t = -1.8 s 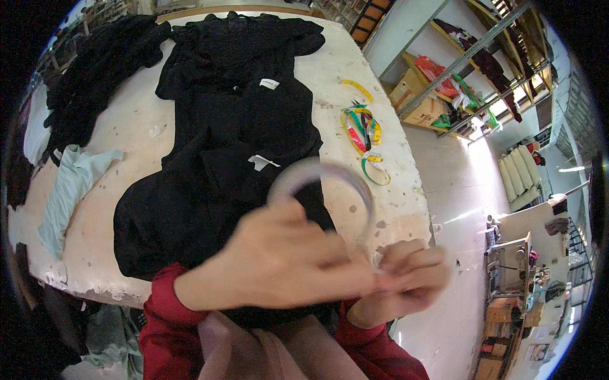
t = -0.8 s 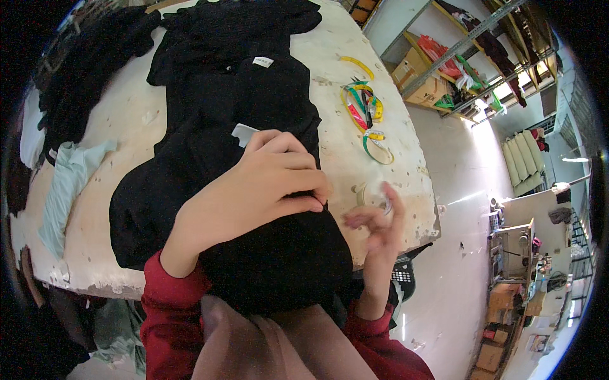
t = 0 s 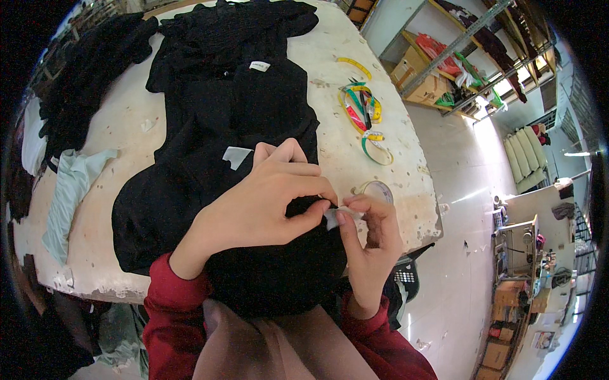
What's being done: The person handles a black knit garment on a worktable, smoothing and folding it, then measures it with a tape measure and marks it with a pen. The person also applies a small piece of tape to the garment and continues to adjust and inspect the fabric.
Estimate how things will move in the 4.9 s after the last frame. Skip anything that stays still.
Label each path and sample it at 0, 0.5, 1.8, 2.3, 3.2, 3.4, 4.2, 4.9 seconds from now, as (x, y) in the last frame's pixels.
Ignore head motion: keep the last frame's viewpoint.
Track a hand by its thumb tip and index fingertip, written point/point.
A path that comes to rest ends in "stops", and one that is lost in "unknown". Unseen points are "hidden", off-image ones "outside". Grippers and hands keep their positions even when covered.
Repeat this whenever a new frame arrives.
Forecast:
black knit sleeveless top: (214, 171) (214, 171) (226, 217) (196, 175) (195, 183) (195, 185) (211, 175) (218, 206)
small piece of tape: (338, 216) (346, 208) (306, 133) hidden hidden hidden (384, 186) (384, 186)
left hand: (321, 216)/(326, 206) (328, 222)/(329, 208) (283, 137)/(284, 119) (207, 261)/(201, 261) (151, 262)/(151, 254) (142, 261)/(148, 258) (158, 251)/(153, 245) (101, 271)/(117, 273)
right hand: (342, 217)/(352, 208) (352, 203)/(360, 192) (290, 204)/(284, 195) (286, 131)/(296, 134) (252, 164)/(260, 167) (275, 162)/(290, 169) (258, 184)/(261, 188) (394, 192)/(394, 184)

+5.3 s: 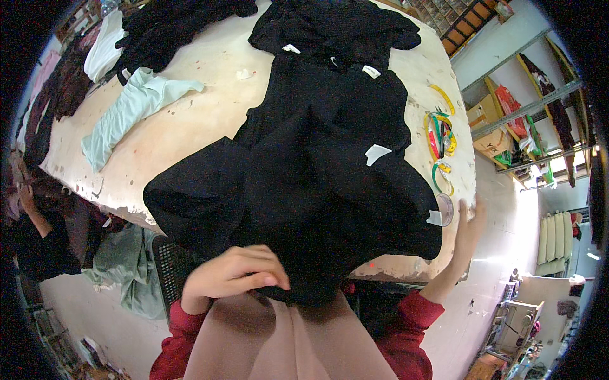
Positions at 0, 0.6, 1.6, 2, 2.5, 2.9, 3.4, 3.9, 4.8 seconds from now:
black knit sleeveless top: (309, 180) (325, 166) (316, 161) (347, 163) (333, 197) (313, 200) (323, 151) (267, 174) (303, 193)
left hand: (276, 278)/(286, 277) (290, 175)/(325, 175) (276, 195)/(305, 198) (349, 64)/(358, 79) (341, 150)/(323, 143) (166, 89)/(190, 76) (209, 61)/(214, 37) (191, 27)/(195, 36) (328, 121)/(336, 109)
right hand: (456, 205)/(470, 195) (393, 266)/(403, 260) (330, 260)/(347, 234) (357, 248)/(368, 226) (329, 221)/(321, 203) (466, 136)/(451, 120) (413, 115)/(439, 72) (462, 103)/(451, 90) (401, 227)/(407, 225)

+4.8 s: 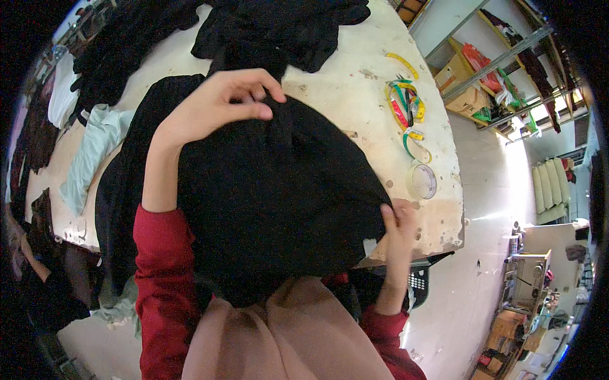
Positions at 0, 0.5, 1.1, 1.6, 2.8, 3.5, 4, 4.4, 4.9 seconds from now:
black knit sleeveless top: (266, 195) (287, 194) (308, 220) (281, 198) (276, 218) (286, 220) (277, 221) (272, 223) (255, 227)
left hand: (270, 116)/(277, 101) (269, 104)/(282, 88) (316, 121)/(317, 109) (243, 112)/(246, 93) (181, 281)/(186, 279) (209, 260)/(196, 256) (190, 266)/(185, 263) (188, 261)/(179, 257) (158, 262)/(164, 273)
right hand: (381, 207)/(388, 204) (425, 250)/(429, 243) (462, 278)/(443, 269) (375, 206)/(382, 200) (248, 87)/(257, 82) (220, 184)/(225, 175) (221, 182)/(221, 178) (226, 172)/(221, 163) (211, 154)/(216, 148)

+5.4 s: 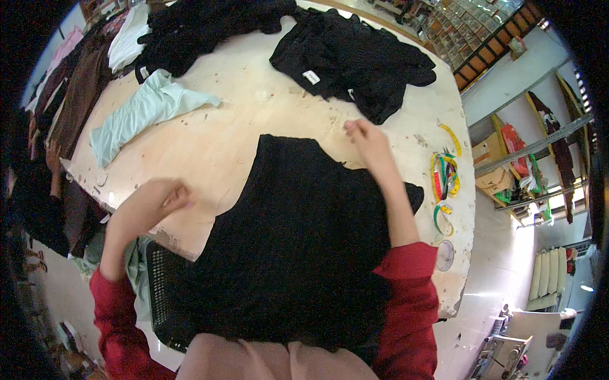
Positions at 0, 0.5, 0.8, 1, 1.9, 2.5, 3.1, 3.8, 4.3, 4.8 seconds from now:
black knit sleeveless top: (295, 247) (301, 231) (310, 232) (308, 231) (306, 233) (310, 231) (312, 230) (314, 232) (312, 232) (315, 224)
left hand: (193, 200)/(181, 200) (300, 143)/(297, 153) (298, 150)/(299, 152) (297, 151)/(300, 151) (298, 151)/(303, 145) (290, 151)/(297, 139) (287, 163)/(291, 158) (283, 167)/(290, 158) (284, 159)/(290, 154) (285, 133)/(289, 133)
right hand: (346, 121)/(347, 133) (346, 156)/(346, 154) (347, 159)/(347, 157) (346, 158)/(347, 157) (344, 161)/(346, 155) (351, 166)/(352, 148) (351, 153)/(354, 154) (353, 166)/(362, 161) (355, 165)/(360, 156) (379, 168)/(369, 146)

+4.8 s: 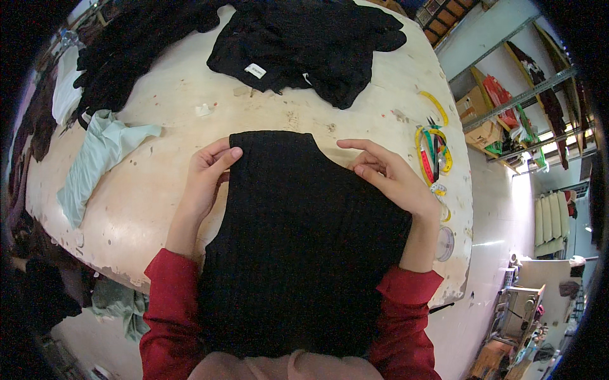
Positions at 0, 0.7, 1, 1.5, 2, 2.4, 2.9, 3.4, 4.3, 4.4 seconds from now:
black knit sleeveless top: (295, 242) (297, 247) (304, 249) (312, 262) (335, 261) (346, 262) (350, 270) (349, 275) stops
left hand: (238, 149)/(244, 146) (236, 149)/(244, 143) (235, 148)/(242, 143) (209, 155)/(197, 159) (374, 170)/(360, 185) (374, 164)/(368, 169) (384, 173)/(376, 165) (388, 180)/(371, 168) (383, 177)/(389, 150) (389, 179)/(394, 151)
right hand: (357, 169)/(341, 143) (374, 172)/(361, 171) (385, 172)/(375, 176) (418, 171)/(419, 170) (410, 182)/(397, 184) (419, 211)/(430, 225) (425, 229)/(438, 243) (439, 230)/(445, 235) (449, 228)/(459, 226) (451, 226)/(462, 222)

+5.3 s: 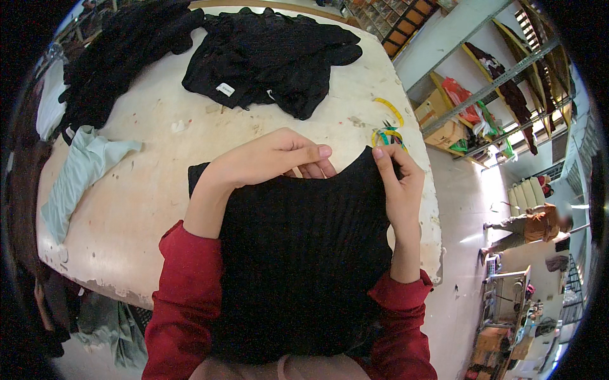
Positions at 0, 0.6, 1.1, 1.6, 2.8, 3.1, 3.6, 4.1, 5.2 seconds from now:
black knit sleeveless top: (300, 261) (292, 257) (292, 256) (276, 253) (266, 240) (272, 236) (279, 243) (274, 242) (271, 227)
left hand: (331, 149)/(327, 174) (327, 146)/(321, 174) (291, 172)/(272, 176) (256, 156)/(254, 131) (170, 244)/(159, 214) (160, 206)/(171, 204) (174, 239)/(167, 239) (166, 230)/(154, 223) (369, 236)/(359, 230)
right hand: (375, 150)/(374, 156) (371, 148)/(370, 155) (365, 146)/(367, 150) (338, 144)/(347, 136) (357, 250)/(355, 230) (364, 215)/(365, 212) (373, 221)/(374, 223) (372, 229)/(381, 217) (368, 249)/(375, 249)

